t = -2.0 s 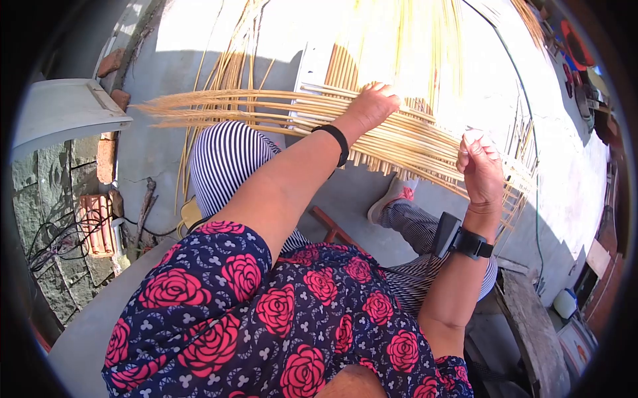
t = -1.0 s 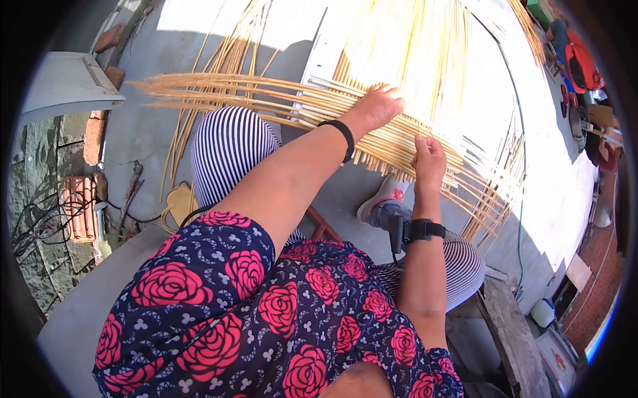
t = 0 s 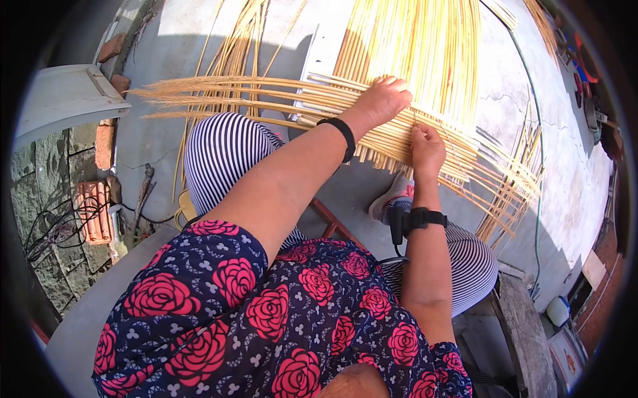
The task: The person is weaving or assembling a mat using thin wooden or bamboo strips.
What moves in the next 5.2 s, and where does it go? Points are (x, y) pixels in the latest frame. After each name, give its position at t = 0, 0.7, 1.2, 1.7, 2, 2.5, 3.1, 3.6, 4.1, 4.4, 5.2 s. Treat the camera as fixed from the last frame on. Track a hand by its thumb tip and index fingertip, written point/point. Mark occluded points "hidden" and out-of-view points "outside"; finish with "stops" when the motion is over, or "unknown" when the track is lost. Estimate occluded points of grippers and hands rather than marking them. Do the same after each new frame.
thin binding string: (415, 120) (414, 119) (414, 118) (414, 116) (413, 115) (415, 113) (419, 115) (418, 110) (415, 107) (415, 106) (447, 145)
bound row of reeds: (384, 129) (383, 129) (381, 128) (383, 127) (383, 128) (384, 129) (387, 130) (388, 129) (388, 129) (387, 129) (400, 134)
right hand: (414, 128)/(414, 128) (413, 127)/(412, 128) (412, 125)/(413, 128) (413, 123)/(413, 130) (414, 120)/(411, 127) (415, 119)/(412, 124) (419, 119)/(414, 123) (420, 115)/(415, 120) (419, 106)/(418, 114) (420, 104)/(422, 108) (472, 172)/(472, 168)

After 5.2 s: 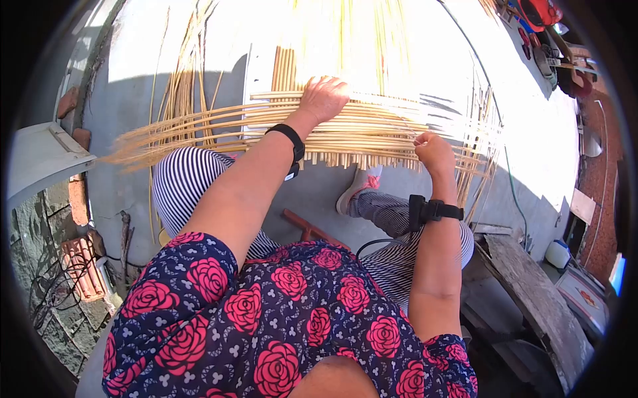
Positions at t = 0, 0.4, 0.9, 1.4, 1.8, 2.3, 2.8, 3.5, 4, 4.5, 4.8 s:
thin binding string: (391, 127) (439, 120) (348, 135) (359, 118) (355, 118) (359, 76) (363, 71) (353, 125) stops
bound row of reeds: (344, 129) (343, 129) (335, 130) (336, 129) (335, 129) (337, 132) (335, 133) (331, 135) stops
right hand: (421, 146)/(420, 142) (497, 142)/(495, 135) (312, 193)/(306, 185) (355, 89)/(359, 93) (353, 85)/(360, 88) (378, 35)/(370, 39) unknown

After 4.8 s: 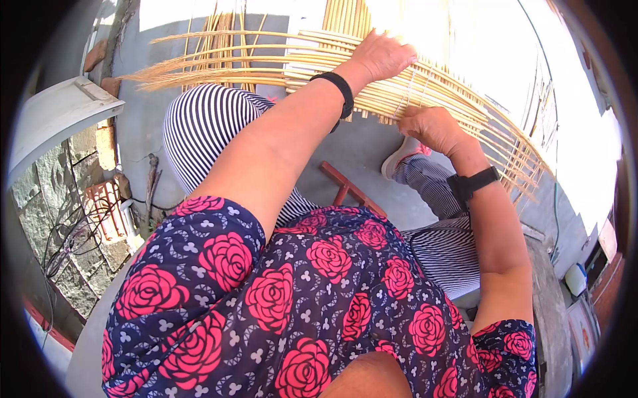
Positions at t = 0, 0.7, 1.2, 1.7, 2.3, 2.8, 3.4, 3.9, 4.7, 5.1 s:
thin binding string: (411, 85) (413, 92) (414, 93) (415, 92) outside outside (434, 3) (422, 5) (427, 24) (407, 56)
bound row of reeds: (384, 92) (393, 95) (396, 93) (395, 95) (399, 97) (396, 101) (390, 99) (381, 92) (374, 77) (376, 77)
left hand: (413, 60)/(405, 58) (409, 60)/(404, 60) (414, 61)/(405, 58) (413, 58)/(405, 57) (410, 58)/(404, 61) (411, 60)/(406, 60) (410, 67)/(411, 52) (407, 90)/(403, 57) (397, 84)/(394, 52) (392, 79)/(390, 51)
right hand: (412, 132)/(412, 132) (518, 41)/(520, 48) (422, 55)/(425, 58) (426, 42)/(425, 44) unknown

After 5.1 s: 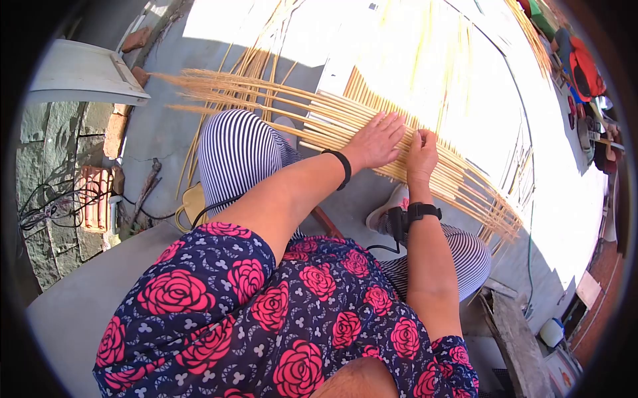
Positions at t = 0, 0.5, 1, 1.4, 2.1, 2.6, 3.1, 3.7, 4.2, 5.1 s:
bound row of reeds: (384, 144) (383, 141) (369, 126) stops
pair of plumed reed stalks: hidden hidden hidden hidden hidden hidden hidden hidden (250, 96) (233, 109)
left hand: (400, 150)/(403, 124) (395, 138)/(401, 119) (335, 63)/(335, 40) (204, 175)/(207, 176) (248, 152)/(243, 150) (257, 136)/(252, 132) (268, 135)/(268, 135) (257, 128)/(258, 128) (250, 131)/(250, 130) (229, 139)/(239, 140)
right hand: (417, 133)/(418, 135) (406, 124)/(407, 124) (398, 120)/(400, 120) (398, 123)/(402, 122) (399, 121)/(404, 121) (396, 119)/(401, 119) (395, 117)/(400, 117) stops

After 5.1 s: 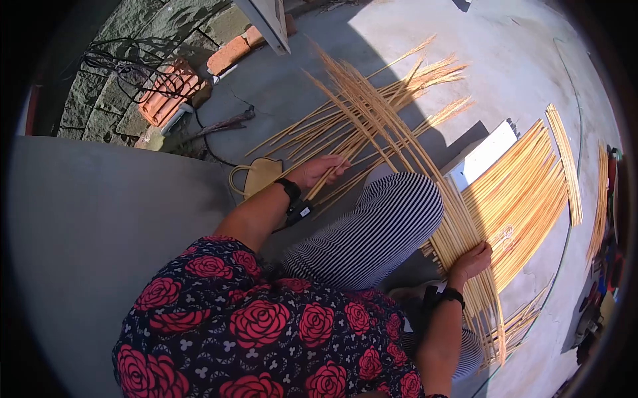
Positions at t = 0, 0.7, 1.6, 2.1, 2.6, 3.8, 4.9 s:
pair of plumed reed stalks: (364, 134) (332, 129) (222, 119) (249, 97) (291, 107) (315, 87) (491, 161)
left hand: (342, 157)/(348, 165) (314, 156)/(321, 160) (252, 169)/(254, 168) (295, 139)/(294, 132) (356, 143)/(357, 138) (318, 178)/(319, 174) (513, 229)/(513, 223)

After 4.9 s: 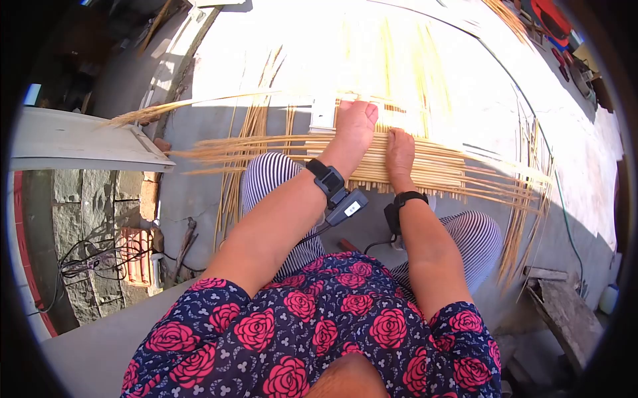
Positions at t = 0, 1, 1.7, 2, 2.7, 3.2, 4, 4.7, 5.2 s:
pair of plumed reed stalks: (284, 94) (319, 117) (317, 112) (314, 111) (310, 109) (329, 112) (334, 113) (336, 112) (340, 116)
left hand: (366, 99)/(363, 96) (364, 110)/(366, 108) (372, 114)/(373, 111) (371, 113)/(374, 111) (364, 109)/(372, 115) (368, 111)/(377, 118) (374, 113)/(381, 121) (384, 120)/(385, 121) (382, 124)/(381, 120)
right hand: (390, 133)/(392, 132) (417, 133)/(417, 137) (424, 129)/(424, 130) (423, 130)/(421, 131) (433, 126)/(431, 129) (415, 127)/(414, 127) (414, 125)/(412, 126) (446, 135)/(442, 135) (443, 135)/(440, 137)

